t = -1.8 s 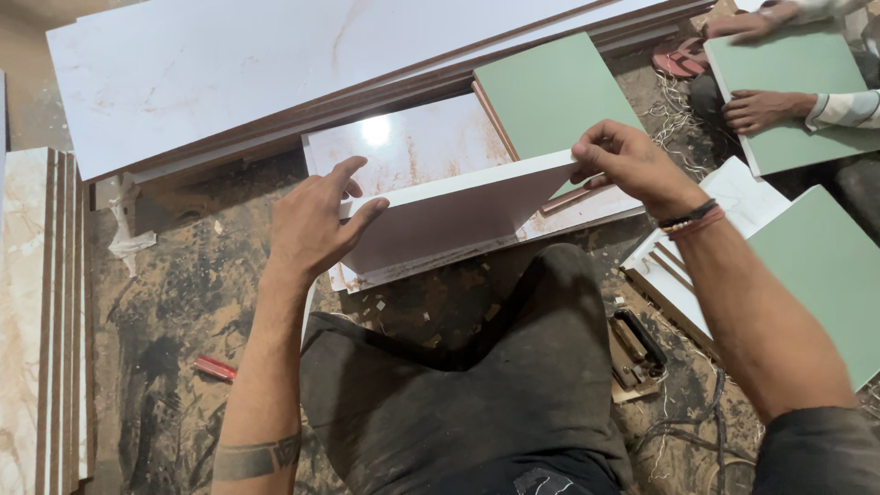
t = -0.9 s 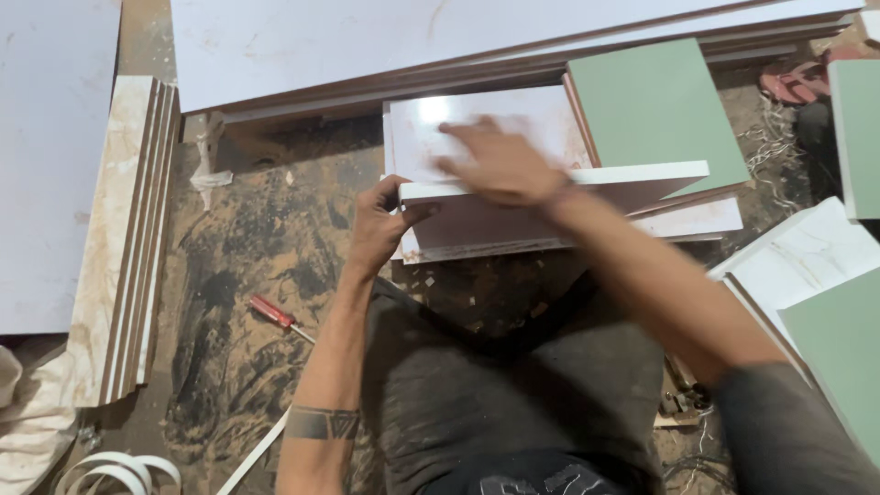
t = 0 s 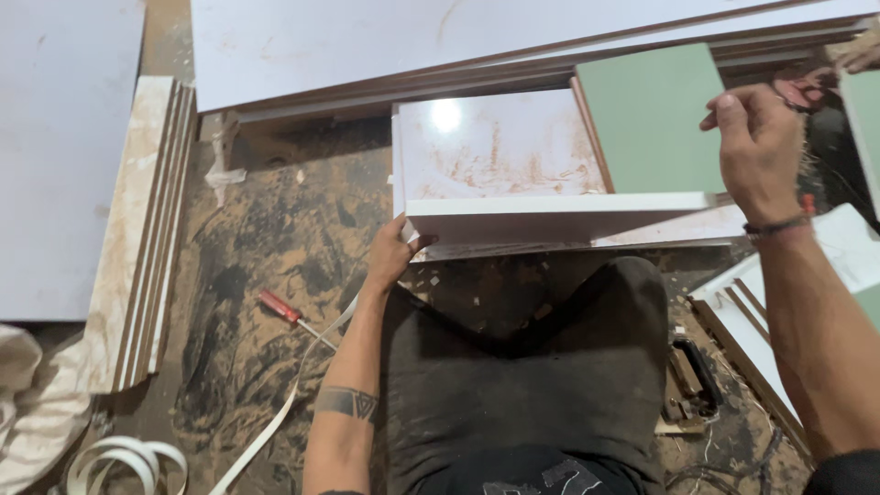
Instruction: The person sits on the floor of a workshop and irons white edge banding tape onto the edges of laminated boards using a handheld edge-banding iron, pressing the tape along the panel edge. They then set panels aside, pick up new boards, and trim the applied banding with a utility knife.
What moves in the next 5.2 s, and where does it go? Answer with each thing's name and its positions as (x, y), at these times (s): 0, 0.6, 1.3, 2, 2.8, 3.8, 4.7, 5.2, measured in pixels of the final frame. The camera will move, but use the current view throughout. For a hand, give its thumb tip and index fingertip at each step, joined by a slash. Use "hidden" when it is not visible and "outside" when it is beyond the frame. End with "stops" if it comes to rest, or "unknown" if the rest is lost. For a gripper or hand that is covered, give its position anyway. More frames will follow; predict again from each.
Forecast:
pale laminated board: (536, 223) (511, 179) (540, 200) (522, 198) (545, 195) (564, 198) (488, 207) (504, 213)
metal iron with black handle: (690, 382) (690, 382) (690, 382) (690, 382) (690, 382) (702, 371) (716, 135) (600, 144)
white edge banding tape: (275, 419) (251, 451) (413, 318) (313, 269) (372, 200) (368, 275) (352, 287) (343, 307)
left hand: (444, 233)/(430, 205) (431, 197)/(421, 192) (535, 149)/(520, 162) (392, 194)/(392, 181) (528, 179)/(527, 148) (589, 160)/(586, 156) (592, 161)/(590, 152) (492, 179)/(491, 172)
right hand: (702, 101)/(695, 102) (580, 166)/(588, 140) (625, 176)/(649, 128) (652, 162)/(657, 138) (655, 162)/(657, 151) (676, 320)/(692, 311) (706, 74)/(720, 55) (569, 90)/(580, 73)

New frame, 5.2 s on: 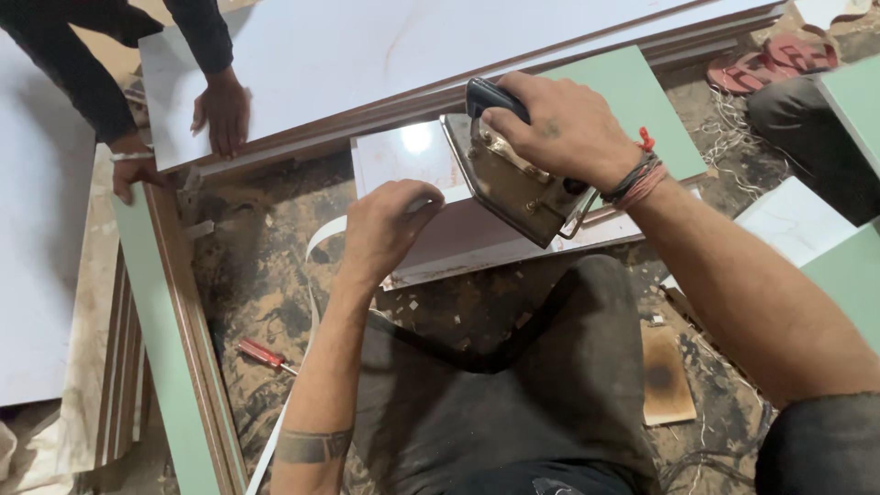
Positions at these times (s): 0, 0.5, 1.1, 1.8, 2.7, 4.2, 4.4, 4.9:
pale laminated board: (454, 237) (478, 213) (448, 234) (467, 218) (440, 230) (460, 239) stops
metal iron with black handle: (520, 165) (648, 132) (431, 193) (644, 137) (434, 198) (324, 223) stops
white edge banding tape: (305, 351) (304, 356) outside outside outside outside (209, 489) (228, 454)
left hand: (438, 206)/(435, 199) (438, 198)/(434, 193) (378, 214)/(373, 209) (377, 215)/(375, 202) (353, 222)/(346, 208) (344, 211)/(345, 222) (345, 210)/(343, 221) (357, 209)/(358, 211)
right hand: (492, 115)/(504, 97) (652, 69)/(671, 50) (441, 120)/(457, 99) (658, 78)/(686, 71) (439, 137)/(457, 125) (355, 142)/(380, 124) stops

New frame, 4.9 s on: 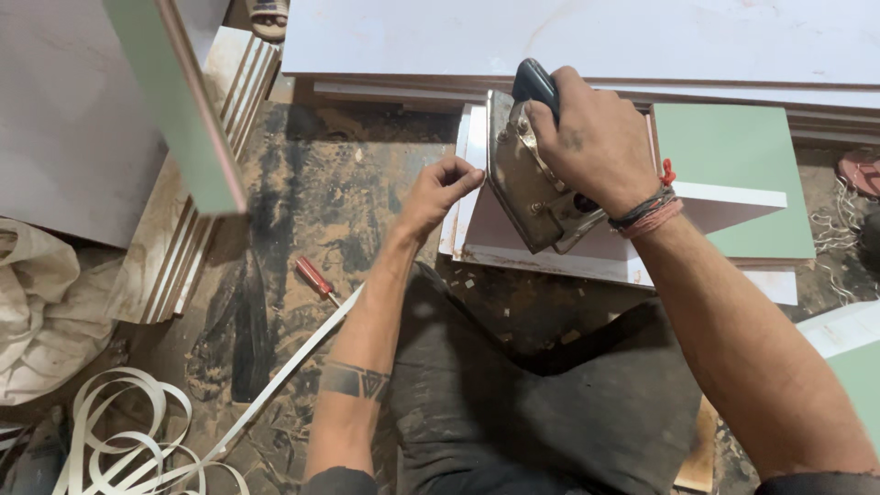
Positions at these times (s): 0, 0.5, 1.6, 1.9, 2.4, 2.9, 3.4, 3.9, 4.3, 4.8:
pale laminated board: (598, 234) (599, 230) (602, 231) (624, 223) (632, 211) (588, 213) (606, 210) (598, 210) (590, 217) (593, 215)
metal iron with black handle: (539, 165) (543, 165) (543, 166) (547, 165) (547, 163) (796, 195) (744, 386) (721, 425) stops
white edge banding tape: (300, 355) (317, 338) (303, 364) (328, 338) (333, 337) (346, 333) (425, 258) (440, 236) (341, 321) (325, 325)
left hand: (489, 170)/(483, 173) (487, 179)/(486, 164) (436, 169)/(438, 150) (487, 181)/(485, 169) (483, 175)/(472, 153) (472, 189)/(475, 170) (457, 181)/(455, 169) (459, 185)/(462, 170) (470, 186)/(471, 171) (478, 186)/(479, 170)
right hand: (533, 105)/(560, 98) (530, 107)/(555, 98) (526, 107)/(553, 97) (525, 107)/(548, 94) (523, 108)/(547, 98) (799, 139)/(829, 133) (727, 348)/(731, 340) (824, 222)/(817, 203) (621, 152)/(627, 125) (574, 143)/(554, 123)

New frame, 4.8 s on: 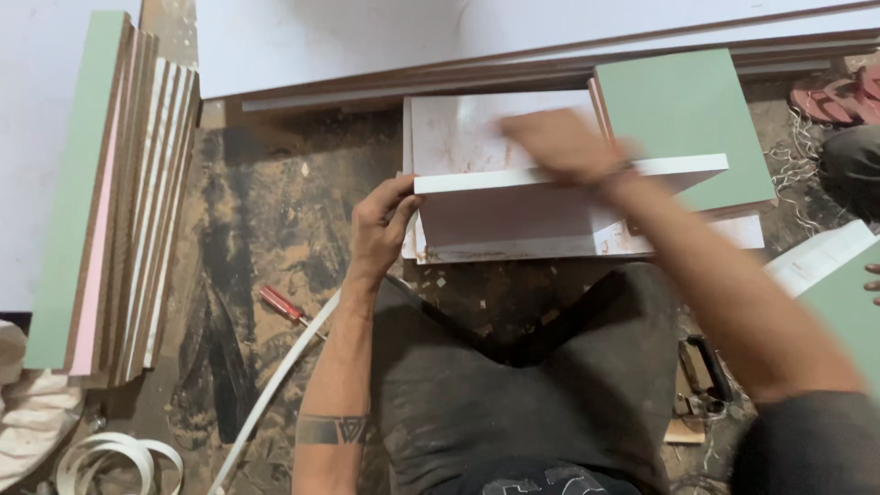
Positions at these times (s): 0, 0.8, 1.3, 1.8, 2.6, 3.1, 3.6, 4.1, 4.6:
pale laminated board: (536, 209) (533, 218) (559, 207) (535, 211) (571, 213) (555, 210) (544, 208) (550, 198) (587, 200)
white edge banding tape: (282, 371) (294, 362) (307, 353) (304, 360) (297, 360) (375, 329) (343, 321) (437, 184) (391, 287)
left hand: (417, 195)/(415, 179) (415, 200)/(417, 180) (404, 203)/(413, 193) (426, 194)/(426, 174) (457, 222)/(439, 203) (458, 197)/(460, 185) (429, 210)/(427, 186) (435, 202)/(434, 158) (582, 173)/(587, 166)
right hand: (508, 134)/(485, 115) (504, 150)/(499, 146) (382, 211)/(369, 131) (640, 211)/(652, 114) (478, 200)/(475, 174) (654, 185)/(674, 157) (664, 174)/(684, 141) (666, 153)/(669, 134) (702, 168)/(717, 134)

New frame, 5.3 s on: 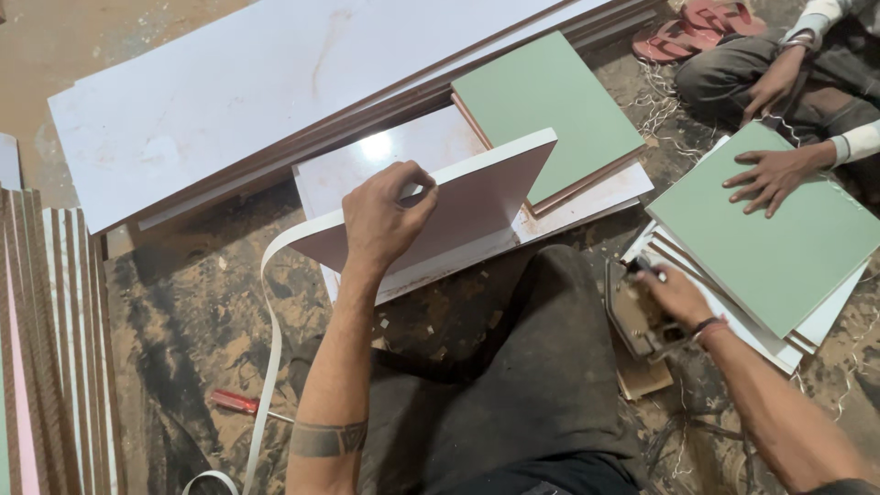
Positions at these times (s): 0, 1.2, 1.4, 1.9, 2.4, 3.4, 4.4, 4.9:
pale laminated board: (440, 213) (417, 230) (412, 230) (420, 225) (382, 247) (392, 232) (386, 247) (389, 253)
metal iron with black handle: (641, 311) (496, 144) (504, 134) (520, 129) (458, 158) (536, 115) (314, 228) (274, 243)
white edge banding tape: (274, 351) (257, 374) (252, 381) (259, 368) outside (265, 366) outside (191, 491)
left hand: (434, 191)/(426, 189) (421, 186)/(415, 180) (418, 183)/(413, 178) (418, 188)/(415, 183) (317, 243)/(311, 241) (309, 242)/(302, 234) (281, 258)/(273, 247) (267, 250)/(280, 254)
right hand: (623, 263)/(634, 268) (480, 76)/(494, 58) (497, 70)/(511, 46) (504, 65)/(518, 44) (441, 91)/(464, 75) (536, 55)/(546, 35) (294, 160)/(320, 140) (256, 173)/(283, 148)

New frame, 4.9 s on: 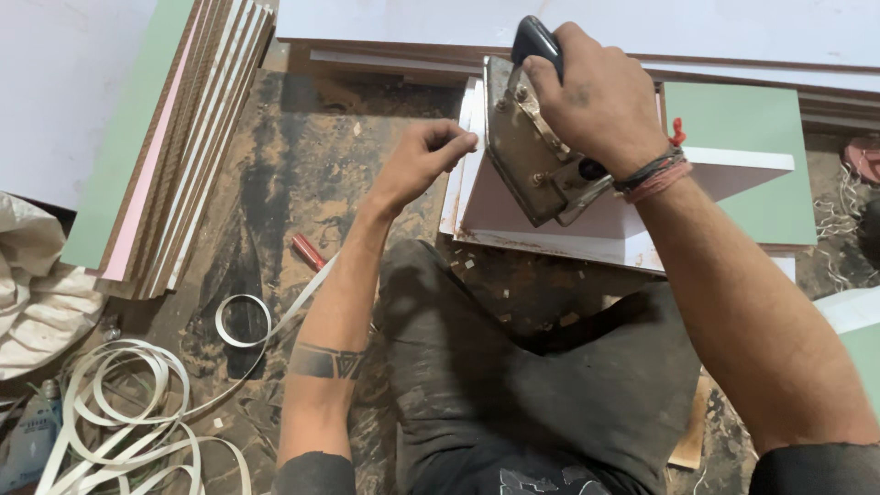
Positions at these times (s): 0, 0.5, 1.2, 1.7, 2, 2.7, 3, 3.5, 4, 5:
pale laminated board: (605, 203) (605, 203) (614, 202) (620, 204) (627, 196) (615, 192) (633, 193) (611, 192) (611, 198) (628, 195)
metal iron with black handle: (542, 133) (544, 134) (547, 137) (602, 137) (766, 150) (639, 142) (548, 141) (855, 169) (663, 143) outside
white edge banding tape: (300, 302) (316, 283) (335, 282) (344, 282) (359, 277) (360, 279) (358, 279) (369, 272) (359, 278) (368, 290)
left hand: (473, 138)/(472, 149) (492, 143)/(487, 160) (482, 155)/(484, 143) (480, 156)/(467, 135) (478, 160)/(483, 139) (475, 153)/(456, 115) (475, 149)/(456, 123) (472, 159)/(466, 140) (476, 156)/(480, 138) (460, 163)/(457, 132)
right hand: (531, 61)/(559, 53) (544, 65)/(573, 57) (536, 67)/(563, 60) (569, 71)/(598, 66) (740, 83)/(766, 78) (591, 76)/(609, 81) (500, 71)/(525, 76) (833, 101)/(856, 102) (613, 79)/(631, 68) outside/(869, 184)

